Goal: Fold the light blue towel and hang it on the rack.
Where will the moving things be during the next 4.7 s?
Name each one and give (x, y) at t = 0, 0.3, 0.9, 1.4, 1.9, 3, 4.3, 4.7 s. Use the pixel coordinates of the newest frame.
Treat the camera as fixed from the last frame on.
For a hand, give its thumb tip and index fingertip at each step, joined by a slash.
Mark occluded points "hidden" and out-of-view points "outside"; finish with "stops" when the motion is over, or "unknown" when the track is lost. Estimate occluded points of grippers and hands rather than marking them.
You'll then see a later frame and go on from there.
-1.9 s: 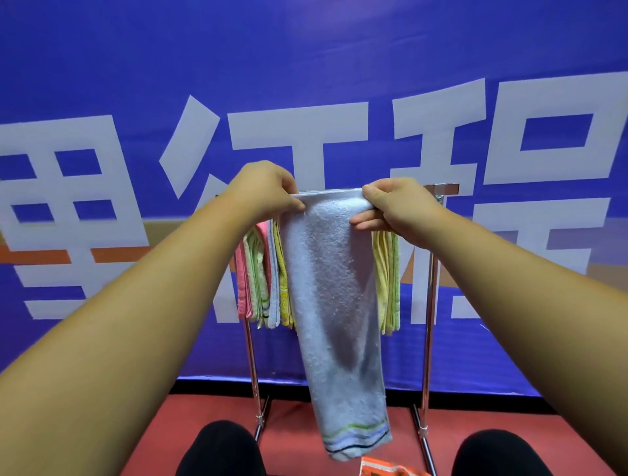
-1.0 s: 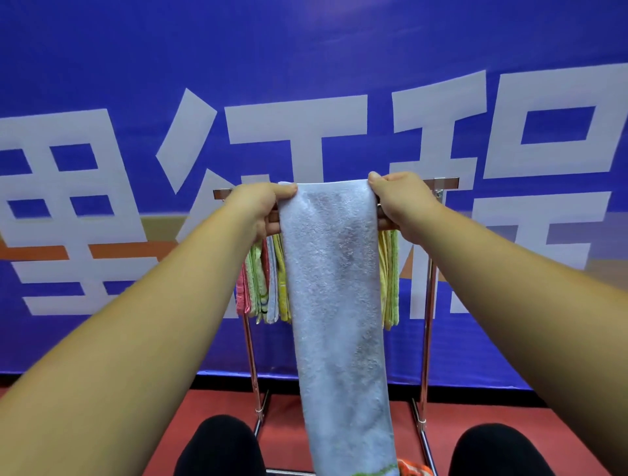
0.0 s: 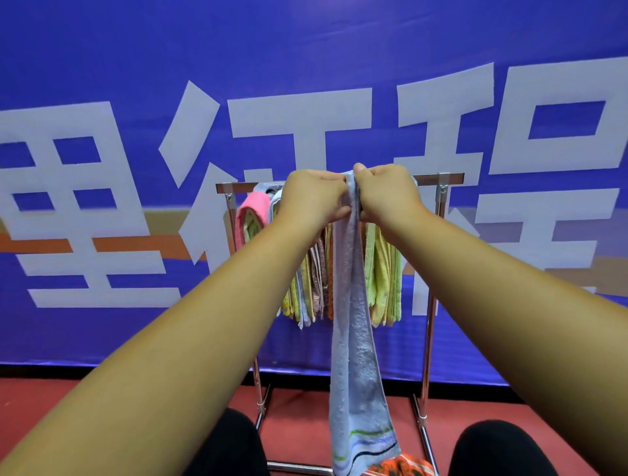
light blue towel with stripes: (353, 329) (353, 330) (339, 314) (351, 296) (354, 345) (352, 367) (353, 379) (356, 385)
left hand: (345, 180)/(346, 182) (347, 179)/(339, 185) (350, 176)/(335, 204) (354, 233)/(358, 234) (361, 266)/(361, 276) (351, 341)/(362, 357) (347, 352)/(355, 366) (351, 368)/(360, 372)
right hand: (357, 171)/(353, 185) (350, 169)/(336, 186) (361, 175)/(348, 188) (384, 171)/(366, 171) (365, 270)/(358, 283) (366, 337)/(353, 341) (359, 360)/(350, 364) (361, 365)/(350, 366)

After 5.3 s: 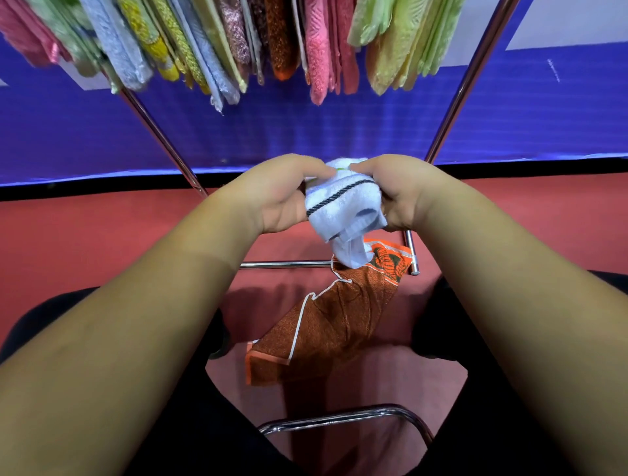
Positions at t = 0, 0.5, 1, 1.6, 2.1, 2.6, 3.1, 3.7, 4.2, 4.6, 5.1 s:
light blue towel with stripes: (345, 208) (351, 200) (350, 199) (343, 199) (341, 193) (351, 146) (335, 175) (352, 135) (423, 25) outside outside
left hand: (333, 184)/(354, 182) (363, 208)/(349, 157) (326, 176)/(346, 164) (306, 162)/(334, 144) (334, 142)/(340, 134) (317, 94)/(309, 67) (262, 179)/(242, 196) (319, 169)/(320, 167) (401, 14)/(394, 7) unknown
right hand: (348, 176)/(326, 175) (368, 186)/(349, 168) (356, 186)/(349, 169) (358, 184)/(347, 178) (353, 173)/(345, 165) (360, 195)/(356, 180) (377, 164)/(367, 143) (376, 150)/(367, 106) (510, 33)/(490, 58) unknown

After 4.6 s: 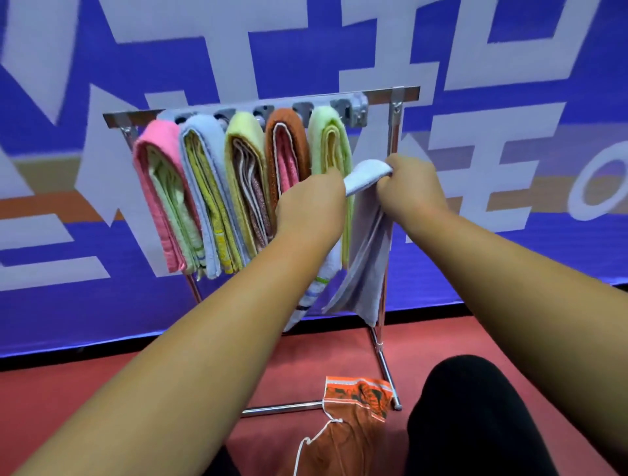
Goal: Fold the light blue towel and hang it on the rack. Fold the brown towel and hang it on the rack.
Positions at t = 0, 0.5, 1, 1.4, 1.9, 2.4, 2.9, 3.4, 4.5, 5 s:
light blue towel with stripes: (365, 211) (400, 192) (379, 167) (362, 192) (369, 198) (368, 169) (360, 174) (369, 213) stops
left hand: (328, 196)/(328, 187) (390, 106)/(381, 101) (348, 87)/(342, 81) (348, 118)/(349, 110) (357, 149)/(355, 148) (354, 201)/(353, 208) (353, 266)/(355, 263) (339, 312)/(340, 307) (334, 405)/(330, 403) (328, 399)/(335, 395)
right hand: (392, 179)/(383, 182) (421, 100)/(415, 111) (400, 83)/(397, 90) (391, 118)/(389, 124) (381, 170)/(385, 174) (401, 187)/(404, 181) (378, 251)/(379, 239) (366, 300)/(363, 301) (367, 410)/(367, 410) (355, 411)/(351, 417)

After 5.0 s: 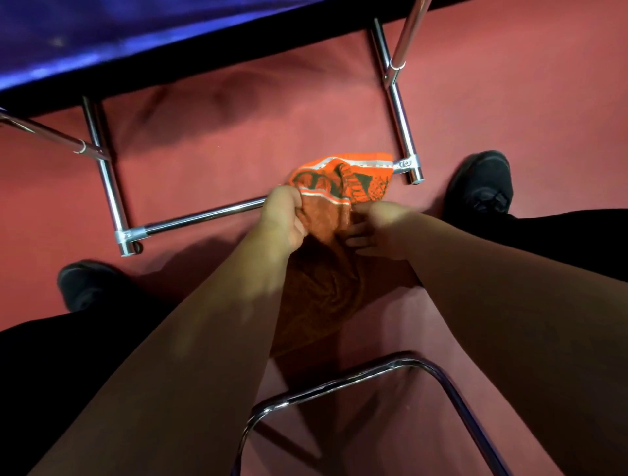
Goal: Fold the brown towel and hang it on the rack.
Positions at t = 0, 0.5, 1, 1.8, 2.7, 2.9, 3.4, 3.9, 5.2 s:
brown towel with orange patterned border: (326, 255) (294, 368) hidden hidden hidden hidden hidden hidden hidden
left hand: (303, 203)/(315, 191) (299, 169)/(308, 173) unknown
right hand: (352, 210)/(344, 221) (315, 196)/(312, 190) (259, 210)/(307, 202) unknown

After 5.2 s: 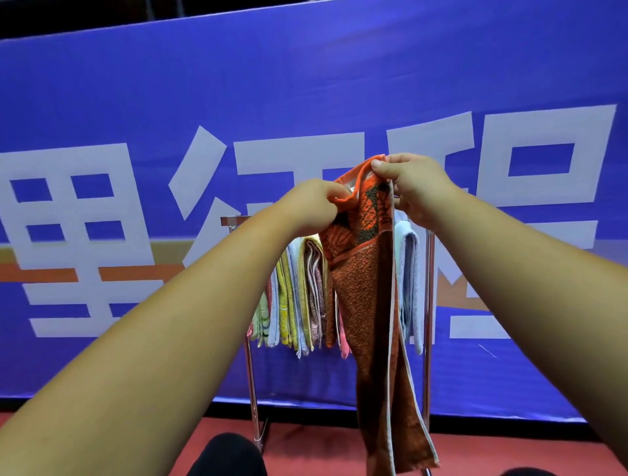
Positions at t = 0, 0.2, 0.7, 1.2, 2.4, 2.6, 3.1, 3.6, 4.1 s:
brown towel with orange patterned border: (373, 309) (368, 316) (358, 317) (346, 320) (363, 333) (359, 335) (315, 340) (333, 338) (339, 326)
left hand: (335, 207)/(357, 205) (317, 201)/(321, 206) (322, 192)/(317, 193) (309, 187)/(300, 186) (338, 215)/(329, 216) (320, 218)/(318, 219) (315, 209)/(317, 212) (308, 213)/(318, 216) (319, 222)/(316, 219)
right hand: (373, 166)/(372, 167) (371, 176)/(377, 175) (376, 175)/(380, 175) (372, 178)/(372, 181) (357, 198)/(351, 205) (354, 204)/(348, 207) (337, 207)/(327, 212) (324, 215)/(323, 220) (345, 197)/(337, 203)

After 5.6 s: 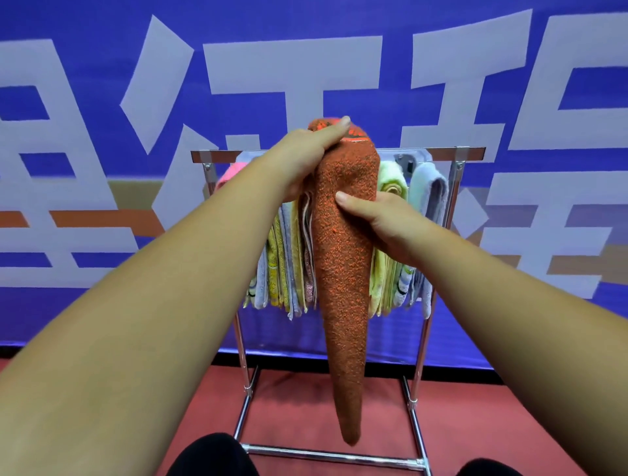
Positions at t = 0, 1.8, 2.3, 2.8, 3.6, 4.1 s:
brown towel with orange patterned border: (343, 260) (398, 193) (398, 226) (384, 232) (446, 216) (465, 279)
left hand: (351, 124)/(349, 147) (359, 293)/(366, 295) (339, 308)/(326, 324) (353, 310)/(338, 309) (423, 201)/(422, 188) (440, 198)/(447, 190)
right hand: (336, 201)/(330, 204) (464, 78)/(449, 98) unknown

